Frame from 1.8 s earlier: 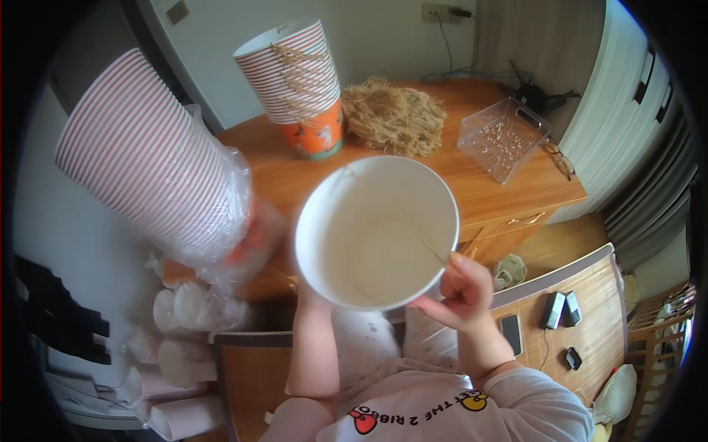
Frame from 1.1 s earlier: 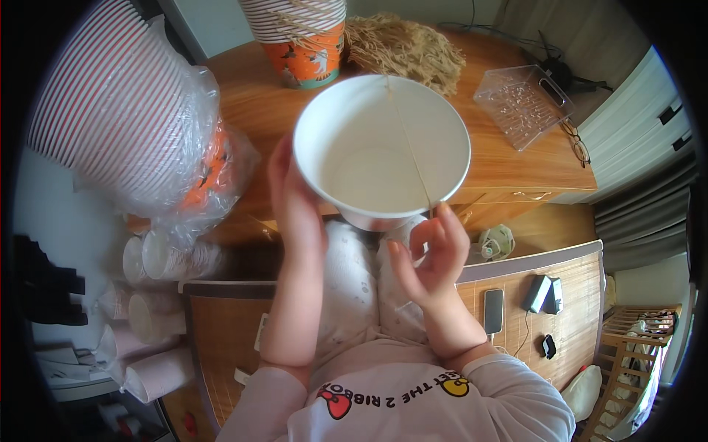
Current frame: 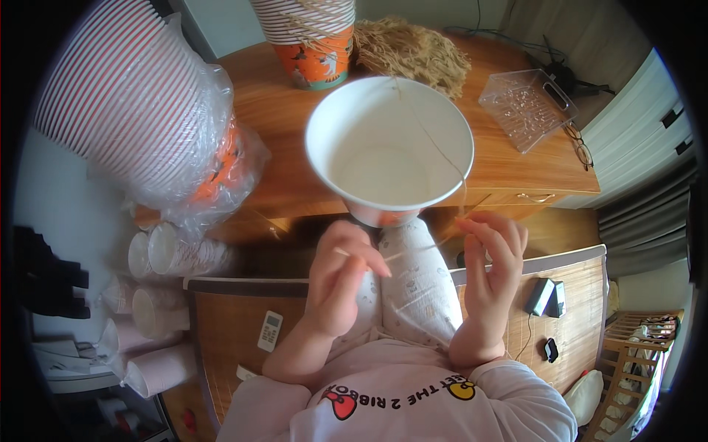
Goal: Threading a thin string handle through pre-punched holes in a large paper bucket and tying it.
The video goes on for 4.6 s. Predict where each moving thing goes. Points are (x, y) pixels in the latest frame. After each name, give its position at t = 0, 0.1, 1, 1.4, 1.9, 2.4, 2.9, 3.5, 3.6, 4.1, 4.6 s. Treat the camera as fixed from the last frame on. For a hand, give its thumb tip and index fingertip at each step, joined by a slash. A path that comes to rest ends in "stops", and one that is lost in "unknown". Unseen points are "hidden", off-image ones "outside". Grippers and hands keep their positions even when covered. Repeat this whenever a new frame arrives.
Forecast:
orange paper bucket with white inside: (389, 150) (389, 150) (389, 150) (389, 150) (389, 150) (389, 150) (388, 144) (386, 149) (387, 149) (383, 146) (370, 140)
thin twine string: (462, 193) (461, 189) (457, 190) (460, 186) (461, 184) (462, 183) (442, 150) (435, 150) (437, 150) (422, 148) hidden
left hand: (346, 255)/(376, 265) (381, 267)/(383, 279) (388, 283)/(384, 281) (370, 245)/(363, 256) (370, 237)/(367, 241) (376, 225)/(377, 233) (378, 223)/(381, 226) (383, 233)/(379, 229) (383, 233)/(379, 227) (388, 237)/(382, 225) (271, 368)/(260, 360)
right hand: (468, 239)/(463, 224) (467, 251)/(471, 238) (397, 287)/(416, 274) (393, 281)/(422, 251) (403, 268)/(425, 252) (407, 257)/(422, 244) (399, 232)/(393, 194) (399, 226)/(391, 212) (399, 223)/(391, 211) (391, 215)/(380, 196) (456, 169)/(488, 164)

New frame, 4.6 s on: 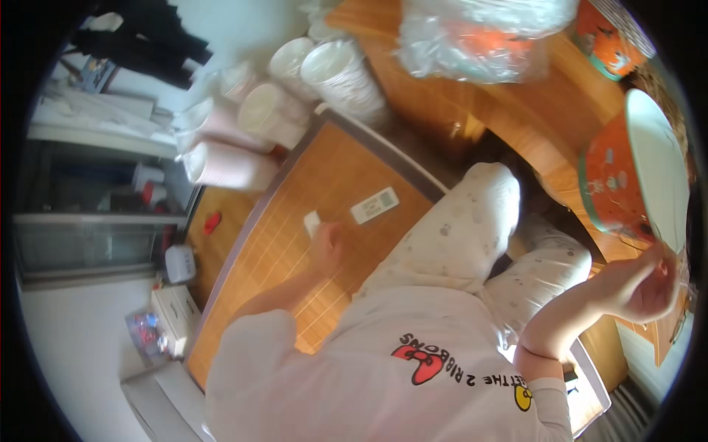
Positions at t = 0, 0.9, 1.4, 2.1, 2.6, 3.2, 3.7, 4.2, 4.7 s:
thin twine string: hidden hidden (663, 231) (654, 224) (645, 223) (649, 226) (654, 227) (656, 228) (663, 230)
left hand: (341, 238)/(338, 224) (320, 259)/(316, 240) (382, 207)/(375, 181) (591, 188)/(590, 187) (589, 199)/(590, 192) (600, 216)/(601, 202) (597, 217)/(598, 199) (595, 225)/(603, 211) (590, 190)/(602, 187)
right hand: (660, 247)/(673, 268) (661, 245)/(674, 259) (617, 231)/(636, 246) (585, 221)/(607, 227) (592, 225)/(620, 222) (597, 245)/(619, 245) (606, 233)/(633, 234) (598, 235)/(626, 239) (607, 213)/(645, 213)

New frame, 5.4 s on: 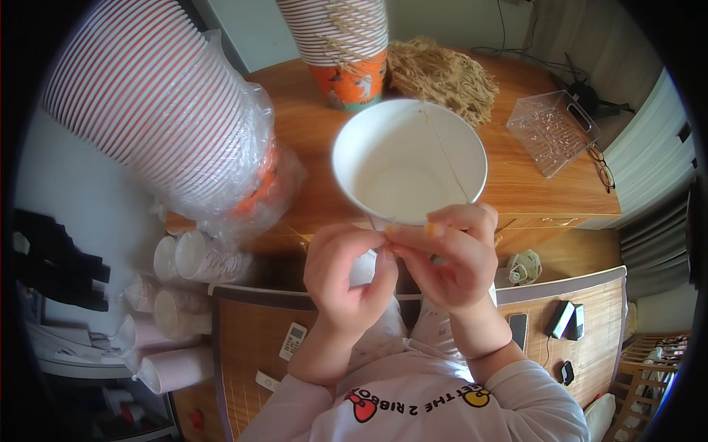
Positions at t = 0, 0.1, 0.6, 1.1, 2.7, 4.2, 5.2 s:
orange paper bucket with white inside: (409, 164) (409, 164) (409, 164) (409, 164) (409, 164) (414, 164) outside
thin twine string: (461, 190) (462, 190) (459, 191) (461, 196) (460, 202) (429, 232) outside
left hand: (385, 245)/(380, 238) (384, 249)/(379, 239) (382, 246)/(381, 233) (385, 244)/(385, 235) (392, 239)/(395, 227) (389, 227)/(390, 226) outside
right hand: (394, 246)/(412, 225) (392, 246)/(404, 224) (398, 243)/(415, 226) (401, 243)/(415, 220) (403, 247)/(429, 228) (411, 285)/(405, 278) (380, 260)/(389, 229)

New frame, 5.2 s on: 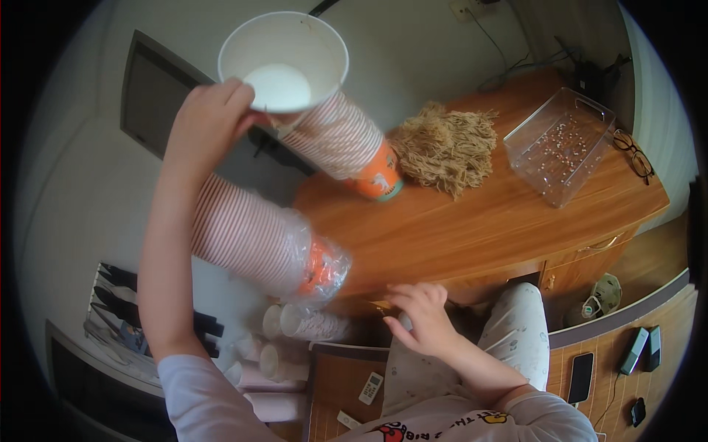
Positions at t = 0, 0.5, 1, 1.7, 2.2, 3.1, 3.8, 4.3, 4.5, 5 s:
orange paper bucket with white inside: (283, 66) (281, 95) (297, 115) (304, 117) hidden hidden hidden hidden hidden hidden
orange paper bucket with white inside: hidden hidden hidden hidden hidden hidden hidden (194, 196) (190, 192) (129, 193)
left hand: (247, 116)/(244, 103) (260, 96)/(257, 101) (295, 95)/(265, 109) (322, 88)/(328, 106) (328, 79)/(330, 79) (359, 128)/(350, 115) (167, 224)/(156, 210) (182, 215)/(187, 210) (184, 214)/(186, 207) (106, 215)/(103, 210)
right hand: (391, 320)/(390, 298) (393, 329)/(392, 315) (402, 314)/(401, 301) (423, 291)/(424, 286) (427, 290)/(429, 288) (426, 289)/(430, 288) (426, 296)/(424, 292) (432, 294)/(430, 293) (434, 295)/(431, 292) (436, 299)/(437, 296)

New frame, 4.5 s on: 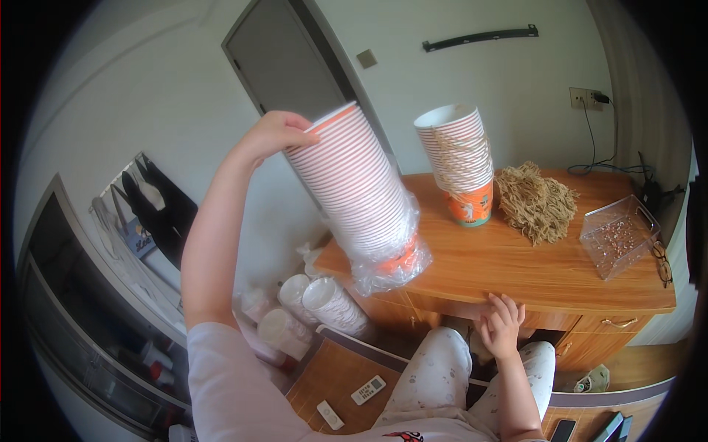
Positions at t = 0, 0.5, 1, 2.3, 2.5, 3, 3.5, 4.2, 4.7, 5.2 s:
orange paper bucket with white inside: (324, 124) (286, 81) (477, 254) (497, 263) stops
thin twine string: hidden hidden hidden hidden hidden (567, 203) (554, 260) (484, 394) (480, 388) (483, 302)
left hand: (316, 139)/(314, 135) (249, 82)/(247, 76) (465, 264)/(469, 255) (475, 351)/(478, 350) (468, 359)/(477, 357) (452, 351)/(456, 347) (466, 363)/(471, 357) (487, 389)/(492, 399) (477, 383)/(475, 392) (478, 309)/(476, 320)
right hand: (485, 319)/(485, 315) (483, 324)/(486, 321) (527, 304)/(532, 296) (572, 154)/(577, 152) (567, 226)/(570, 222) (572, 206)/(576, 204) unknown

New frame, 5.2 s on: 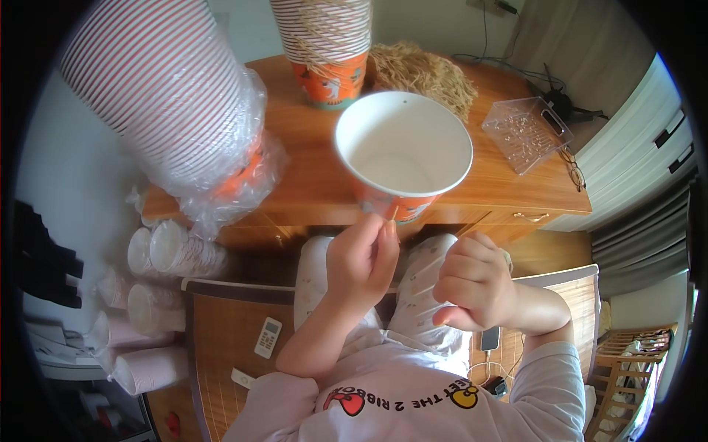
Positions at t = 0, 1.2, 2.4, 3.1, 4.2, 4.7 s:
thin twine string: (395, 215) (381, 212) (388, 247) (390, 252) (384, 235) (377, 221)
left hand: (387, 225)/(387, 241) (402, 220)/(395, 216) (379, 237)/(389, 235) (387, 251)/(387, 242) (392, 263)/(389, 246) (367, 234)/(361, 221)
right hand: (424, 324)/(443, 293) (396, 211)/(396, 196) (382, 274)/(401, 263) (388, 284)/(387, 279) (397, 263)/(402, 252) (389, 237)/(392, 227)

